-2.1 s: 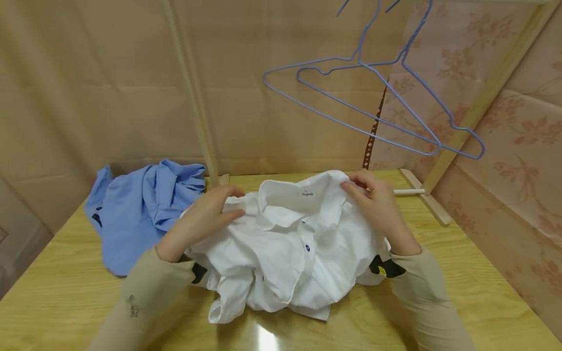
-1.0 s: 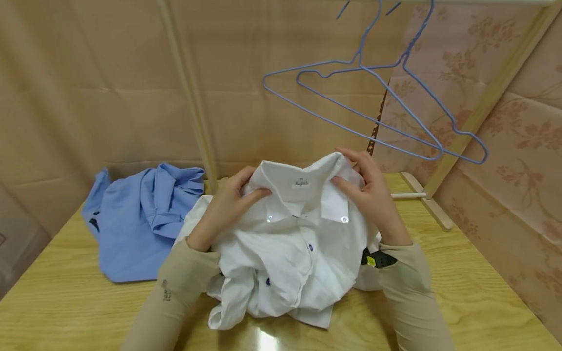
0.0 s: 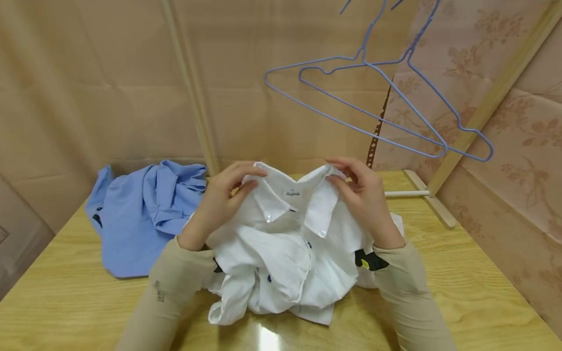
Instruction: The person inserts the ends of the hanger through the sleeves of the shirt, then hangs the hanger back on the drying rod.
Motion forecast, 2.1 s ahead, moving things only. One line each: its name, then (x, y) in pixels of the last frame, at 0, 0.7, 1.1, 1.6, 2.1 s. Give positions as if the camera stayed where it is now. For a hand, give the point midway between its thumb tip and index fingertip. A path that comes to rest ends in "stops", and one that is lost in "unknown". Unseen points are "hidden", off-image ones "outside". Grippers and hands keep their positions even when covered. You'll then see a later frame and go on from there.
left hand: (261, 177) (248, 175) (250, 180) (252, 176) (256, 181)
right hand: (329, 170) (327, 186) (338, 178) (336, 177) (330, 172)

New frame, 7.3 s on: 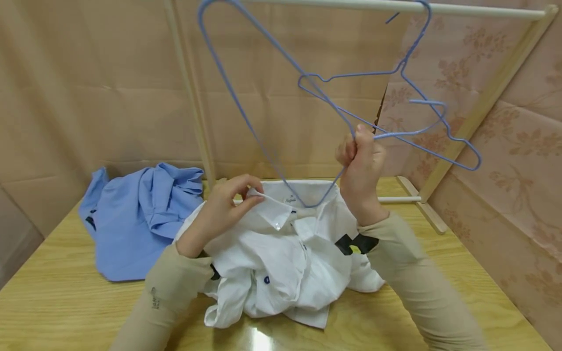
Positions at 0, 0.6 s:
blue wire hanger: (312, 109) (287, 151)
left hand: (263, 196) (244, 182)
right hand: (357, 142) (327, 146)

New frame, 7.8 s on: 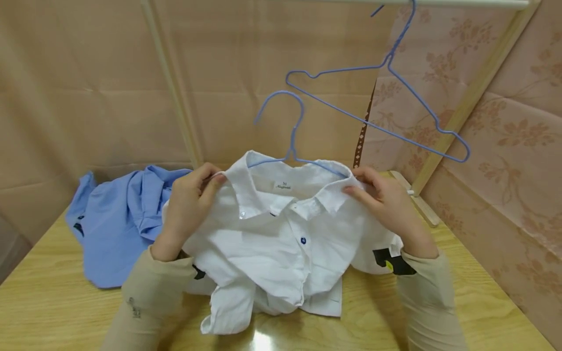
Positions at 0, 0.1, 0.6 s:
blue wire hanger: (291, 158) (285, 154) (275, 147)
left hand: (224, 177) (219, 174) (214, 172)
right hand: (347, 184) (351, 182) (360, 179)

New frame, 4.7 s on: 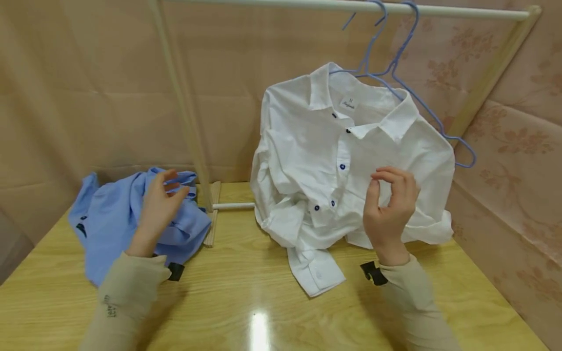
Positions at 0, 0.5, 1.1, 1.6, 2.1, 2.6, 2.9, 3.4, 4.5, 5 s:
light blue button-up shirt: (134, 222) (134, 222) (145, 221) (146, 221) (148, 218) (154, 210) (158, 208) (169, 224) (187, 231) (213, 240)
left hand: (181, 177) (141, 190) (149, 203) (142, 208) (137, 209) (142, 186) (147, 178) (174, 181) (234, 226) (228, 210)
right hand: (377, 176) (330, 184) (300, 201) (271, 217) (254, 227) (240, 235) (231, 232) (227, 226) (234, 224) (259, 205)

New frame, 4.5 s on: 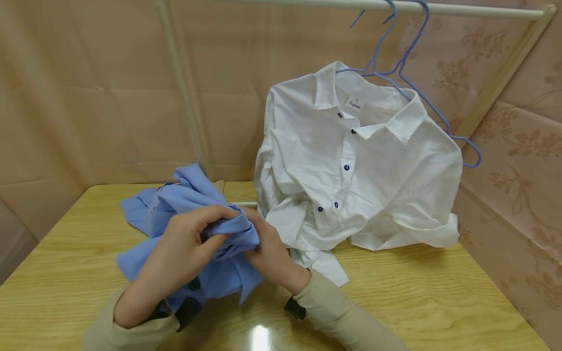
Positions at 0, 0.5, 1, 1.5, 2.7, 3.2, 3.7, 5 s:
light blue button-up shirt: (191, 234) (218, 242) (242, 228) (247, 257) (231, 211) (220, 201) (235, 208) (278, 216)
left hand: (238, 227) (232, 211) (219, 209) (262, 226) (212, 185) (204, 176) (241, 205) (242, 207)
right hand: (237, 224) (263, 205) (295, 186) (275, 218) (297, 227) (267, 222) (277, 197) (338, 182)

